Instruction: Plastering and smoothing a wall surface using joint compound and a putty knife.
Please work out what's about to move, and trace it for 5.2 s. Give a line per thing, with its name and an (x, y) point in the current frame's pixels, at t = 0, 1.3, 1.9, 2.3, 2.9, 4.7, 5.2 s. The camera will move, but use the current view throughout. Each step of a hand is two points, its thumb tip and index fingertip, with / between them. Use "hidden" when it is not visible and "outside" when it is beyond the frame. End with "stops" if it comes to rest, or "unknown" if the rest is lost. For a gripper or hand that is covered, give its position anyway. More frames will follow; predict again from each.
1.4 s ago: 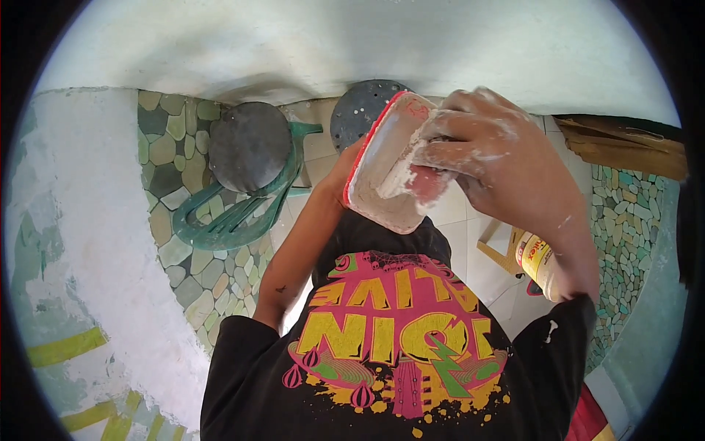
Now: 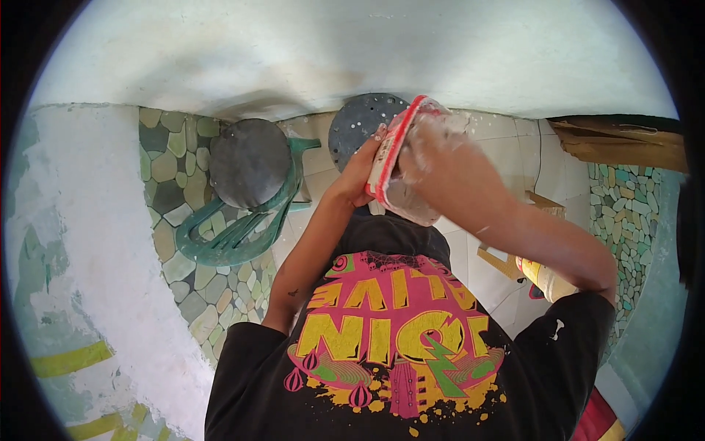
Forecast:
red plastic tub of compound: (405, 161) (392, 156) (386, 151) (387, 149) (391, 152) (397, 167) (384, 165)
red plastic putty scraper: (438, 132) (406, 158) (380, 154) (412, 135) (428, 138) (417, 123) (399, 153)
left hand: (380, 128)/(407, 135) (347, 137)/(384, 114) (345, 140)/(366, 116) (342, 135)/(371, 107) (347, 129)/(382, 108) (356, 140)/(384, 136) (353, 130)/(381, 130)
right hand: (426, 179)/(419, 162) (407, 166)/(402, 134) (395, 163)/(385, 139) (415, 146)/(406, 117) (426, 152)/(414, 121) (445, 135)/(426, 103) (428, 164)/(391, 148)

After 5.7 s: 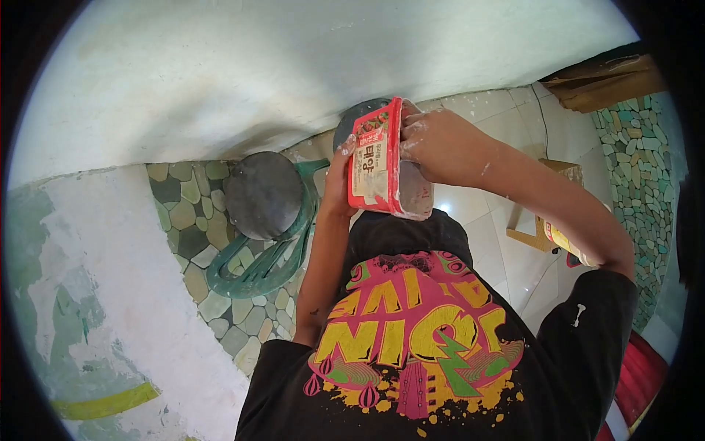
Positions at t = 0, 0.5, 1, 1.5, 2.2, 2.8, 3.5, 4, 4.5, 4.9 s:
red plastic tub of compound: (389, 161) (390, 162) (386, 154) (389, 161) (394, 168) (398, 164) (386, 163) (379, 157) (370, 158) (369, 156)
red plastic putty scraper: (411, 130) (439, 103) (393, 133) (400, 144) (403, 145) (390, 149) (394, 144) (382, 146) (374, 154) (368, 162)
left hand: (347, 139)/(369, 133) (338, 144)/(370, 127) (332, 141)/(366, 111) (337, 143)/(370, 117) (342, 144)/(373, 115) (343, 146)/(381, 121) (332, 143)/(366, 114) (325, 143)/(356, 111) (321, 149)/(344, 108) (320, 148)/(343, 111)
right hand: (427, 160)/(408, 154) (460, 124)/(446, 88) (401, 157)/(395, 125) (407, 166)/(384, 129) (414, 165)/(397, 128) (407, 167)/(386, 133) (404, 157)/(377, 128) (389, 161)/(371, 129) (385, 173)/(373, 142) (386, 178)/(363, 150)

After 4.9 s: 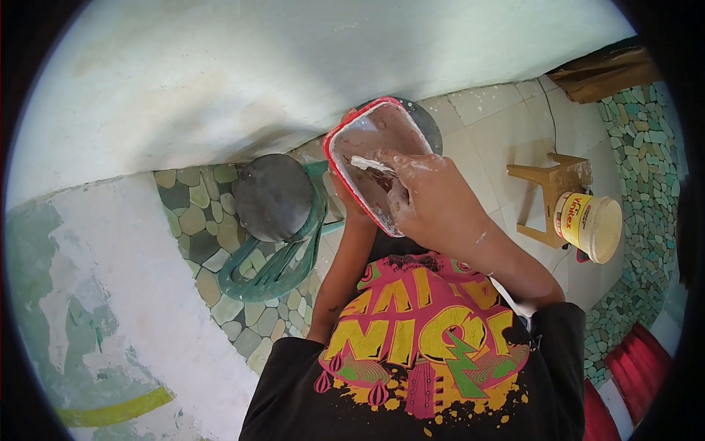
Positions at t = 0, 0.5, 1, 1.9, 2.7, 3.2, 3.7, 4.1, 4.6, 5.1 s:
red plastic tub of compound: (379, 163) (391, 165) (396, 165) (389, 146) (385, 160) (372, 158) (374, 157) (372, 155) (388, 167) (398, 169)
red plastic putty scraper: (378, 172) (380, 181) (394, 174) (434, 133) (395, 181) (381, 149) (367, 153) (370, 158) (387, 160) (390, 168)
left hand: (329, 157)/(351, 117) (334, 162)/(352, 120) (343, 158)/(362, 118) (335, 151)/(346, 112) (331, 169)/(341, 124) (338, 167)/(363, 140) (331, 157)/(355, 129) (324, 159)/(349, 129) (336, 155)/(363, 124) (344, 165)/(364, 139)
right hand: (396, 187)/(372, 159) (399, 198)/(381, 168) (414, 194)/(391, 161) (448, 161)/(445, 103) (408, 188)/(385, 166) (393, 175)/(380, 150) (377, 178)/(389, 173) (382, 178)/(390, 171) (393, 181)/(400, 175) (400, 187)/(402, 181)

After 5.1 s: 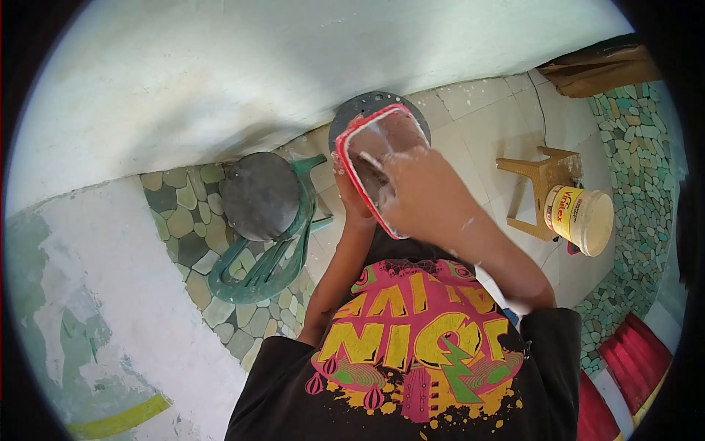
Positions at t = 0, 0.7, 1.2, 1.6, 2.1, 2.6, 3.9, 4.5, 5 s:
red plastic tub of compound: (384, 168) (389, 164) (392, 165) (394, 166) (399, 169) (393, 167) (319, 156) (311, 134) (341, 64)
red plastic putty scraper: (377, 169) (388, 160) (407, 168) (424, 163) (416, 165) (396, 182) (377, 168) (387, 104) (411, 2)
left hand: (329, 166)/(349, 139) (342, 157)/(363, 116) unknown
right hand: (388, 189)/(389, 181) (407, 187)/(400, 173) (415, 190)/(416, 182) (437, 178)/(428, 148) (419, 186)/(407, 161) (406, 190)/(400, 176) (378, 190)/(377, 176) (388, 124)/(385, 119) (419, 10)/(407, 5)

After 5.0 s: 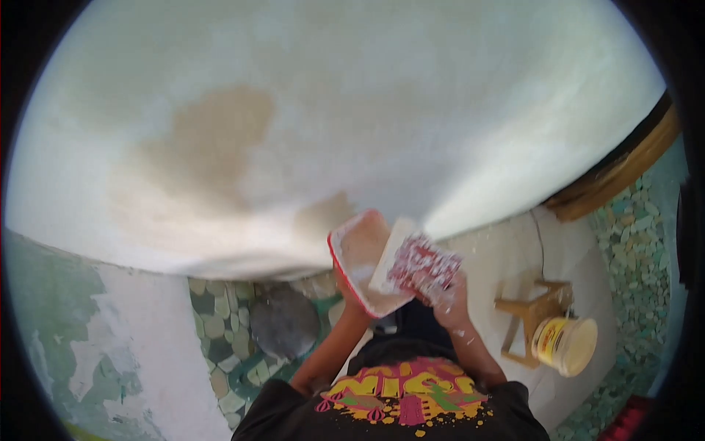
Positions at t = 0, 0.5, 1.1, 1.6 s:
red plastic tub of compound: (368, 265) (348, 249) (348, 234) (345, 226)
red plastic putty scraper: (415, 263) (433, 198) hidden outside
left hand: (341, 257)/(368, 238) (307, 247)/(333, 210) (292, 227)/(336, 195) (292, 202)/(348, 180)
right hand: (418, 274)/(413, 263) (440, 219)/(424, 205) unknown

